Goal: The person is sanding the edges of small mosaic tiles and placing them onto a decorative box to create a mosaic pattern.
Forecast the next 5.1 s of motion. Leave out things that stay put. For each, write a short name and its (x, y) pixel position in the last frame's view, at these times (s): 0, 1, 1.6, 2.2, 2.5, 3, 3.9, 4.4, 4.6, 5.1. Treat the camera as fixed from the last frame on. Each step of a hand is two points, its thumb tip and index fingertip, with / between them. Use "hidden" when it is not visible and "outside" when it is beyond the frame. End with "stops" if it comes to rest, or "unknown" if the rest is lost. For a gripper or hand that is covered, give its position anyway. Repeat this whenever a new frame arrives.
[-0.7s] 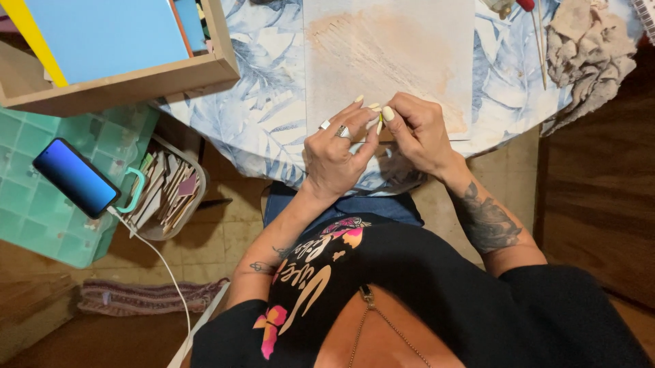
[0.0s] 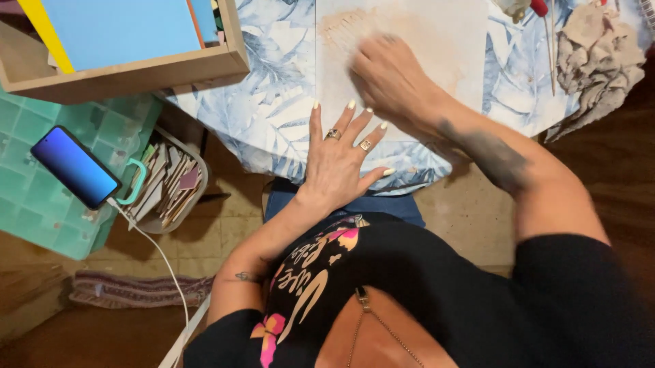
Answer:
left hand: (385, 168)/(382, 129) (391, 176)/(383, 125) (395, 176)/(384, 125) (389, 131)/(398, 110) (386, 130)/(397, 111) (386, 133)/(391, 119) (386, 164)/(380, 131) (389, 174)/(380, 130) (389, 175)/(380, 131) (394, 171)/(383, 130)
right hand: (357, 68)/(367, 76) (402, 122)/(413, 121) (399, 114)/(405, 111) (407, 116)/(404, 132) (403, 115)/(400, 130) (399, 113)/(398, 134) (396, 105)/(406, 113) (420, 119)/(427, 128) (387, 93)/(398, 103) (434, 141)/(441, 141)

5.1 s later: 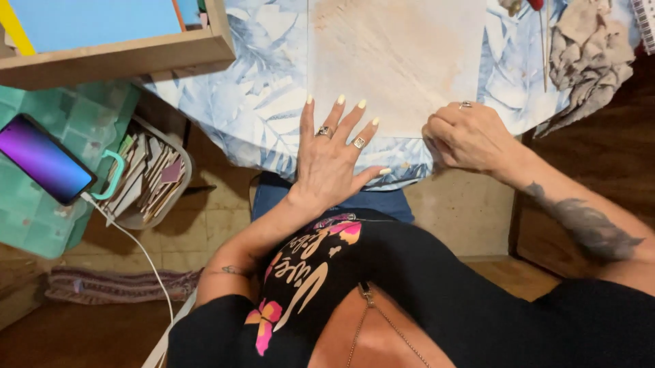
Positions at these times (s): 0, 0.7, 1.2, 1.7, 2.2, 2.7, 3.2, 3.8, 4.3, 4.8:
left hand: (387, 164)/(376, 122) (382, 124)/(395, 100) (386, 123)/(392, 109) (384, 138)/(382, 111) (383, 165)/(373, 118) (384, 170)/(373, 118) (382, 171)/(368, 117) (381, 170)/(370, 118) (383, 122)/(391, 101) (376, 115)/(387, 95)
right hand: (428, 133)/(434, 133) (404, 99)/(397, 121) (402, 106)/(398, 133) (410, 107)/(414, 116) (338, 48)/(352, 59) (403, 103)/(409, 113) (408, 113)/(418, 116) (410, 114)/(418, 112) (403, 101)/(393, 119) (402, 99)/(387, 114)

